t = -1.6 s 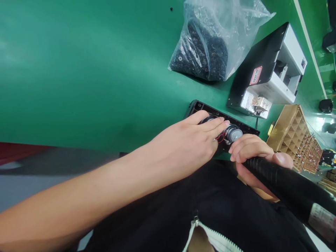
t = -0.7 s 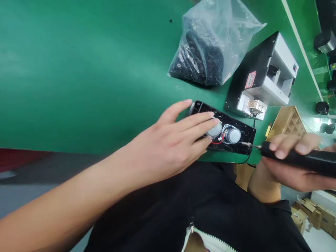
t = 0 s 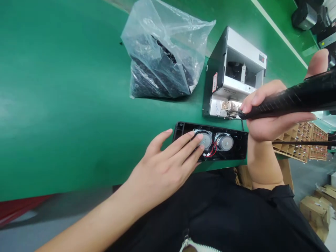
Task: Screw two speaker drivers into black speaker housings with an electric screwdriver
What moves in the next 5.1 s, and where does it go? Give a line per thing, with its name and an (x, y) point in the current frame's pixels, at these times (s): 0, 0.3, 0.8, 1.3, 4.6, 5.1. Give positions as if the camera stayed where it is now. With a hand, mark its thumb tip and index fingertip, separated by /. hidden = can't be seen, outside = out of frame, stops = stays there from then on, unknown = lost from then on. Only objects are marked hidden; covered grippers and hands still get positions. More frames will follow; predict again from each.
black electric screwdriver: (294, 100) (291, 130) (285, 123) (281, 124) hidden (314, 124)
left hand: (191, 158)/(205, 150) (196, 160)/(203, 151) (200, 143)/(206, 141) (195, 143)/(200, 144) unknown
right hand: (306, 124)/(297, 60) (332, 142)/(310, 98) (311, 145)/(255, 123) (309, 145)/(247, 121) unknown

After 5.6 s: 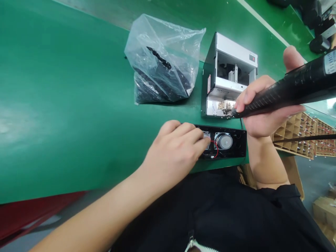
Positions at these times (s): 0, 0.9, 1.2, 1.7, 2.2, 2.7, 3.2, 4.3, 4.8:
black electric screwdriver: (286, 130) (263, 154) (253, 163) (251, 165) (253, 163) (252, 164) (249, 192) (287, 91) (269, 98)
black speaker housing: (211, 141) (211, 141) (211, 141) (211, 141) (211, 141) (211, 141) (211, 141) (218, 144) (218, 143)
left hand: (203, 139)/(205, 145) (201, 143)/(199, 145) (201, 143)/(200, 145) (199, 141)/(199, 146) (199, 141)/(201, 146) (199, 141)/(199, 146) (199, 141)/(199, 148) (212, 160)/(191, 119) (209, 159)/(207, 143)

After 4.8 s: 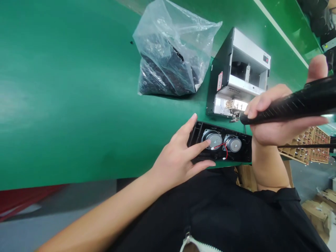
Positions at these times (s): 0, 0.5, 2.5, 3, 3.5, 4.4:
black electric screwdriver: (294, 104) (265, 126) (295, 95) (295, 132) (263, 166) (258, 158)
left hand: (209, 158)/(210, 142) (213, 159)/(211, 142) (216, 158)/(205, 118) (215, 157)/(207, 117) (218, 159)/(207, 119) (221, 162)/(208, 119)
right hand: outside/(320, 52) (283, 159)/(249, 93) (311, 100)/(277, 56) outside/(330, 96) (284, 193)/(269, 137) (283, 195)/(247, 132)

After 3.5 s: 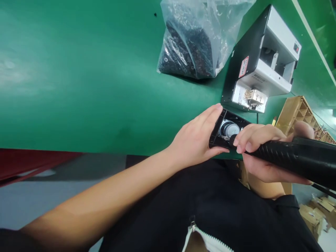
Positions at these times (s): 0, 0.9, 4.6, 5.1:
black electric screwdriver: (291, 157) (278, 150) (300, 100) (300, 100)
black speaker housing: (236, 133) (239, 132) outside outside
black speaker housing: hidden hidden (209, 122) (217, 124)
right hand: (315, 188)/(306, 126) (307, 190)/(273, 121) (241, 143)/(239, 144) (292, 128)/(295, 124)

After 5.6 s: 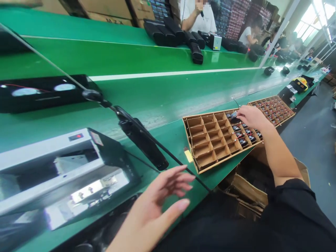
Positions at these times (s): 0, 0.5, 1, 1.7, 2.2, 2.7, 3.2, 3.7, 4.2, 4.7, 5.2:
round speaker driver with red wire: (234, 116) (175, 210) outside outside outside outside outside outside outside outside outside
round speaker driver with red wire: hidden hidden (226, 117) (202, 192) (118, 240) (100, 232) (126, 234) (136, 229) (135, 229) (128, 234) (126, 237)
left hand: (187, 189)/(187, 160) (163, 218)/(183, 187) outside outside outside outside outside outside outside outside outside
right hand: (232, 123)/(232, 117) (219, 137)/(215, 125) (232, 85)/(225, 83) (209, 183)/(192, 188) outside/(108, 247) (109, 242)/(92, 222) (129, 243)/(109, 243) (135, 244)/(125, 229) (136, 241)/(124, 230) (128, 246)/(124, 236) (125, 248)/(118, 236)

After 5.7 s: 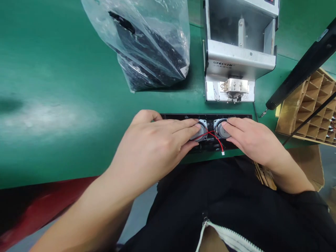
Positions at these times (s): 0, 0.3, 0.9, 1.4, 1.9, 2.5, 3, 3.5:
black electric screwdriver: (301, 71) (301, 71) (301, 71) (301, 71) (300, 66) outside outside hidden
left hand: (196, 135)/(200, 132) (195, 134)/(200, 133) (196, 136)/(203, 131) (197, 138)/(203, 132) (222, 132)/(222, 124) (217, 131)/(220, 125) (218, 133)/(224, 126) (225, 145)/(229, 123)
right hand: (228, 136)/(221, 130) (228, 137)/(221, 127) (227, 137)/(221, 129) (228, 139)/(222, 129) (285, 87)/(290, 69) outside/(319, 78) outside unknown

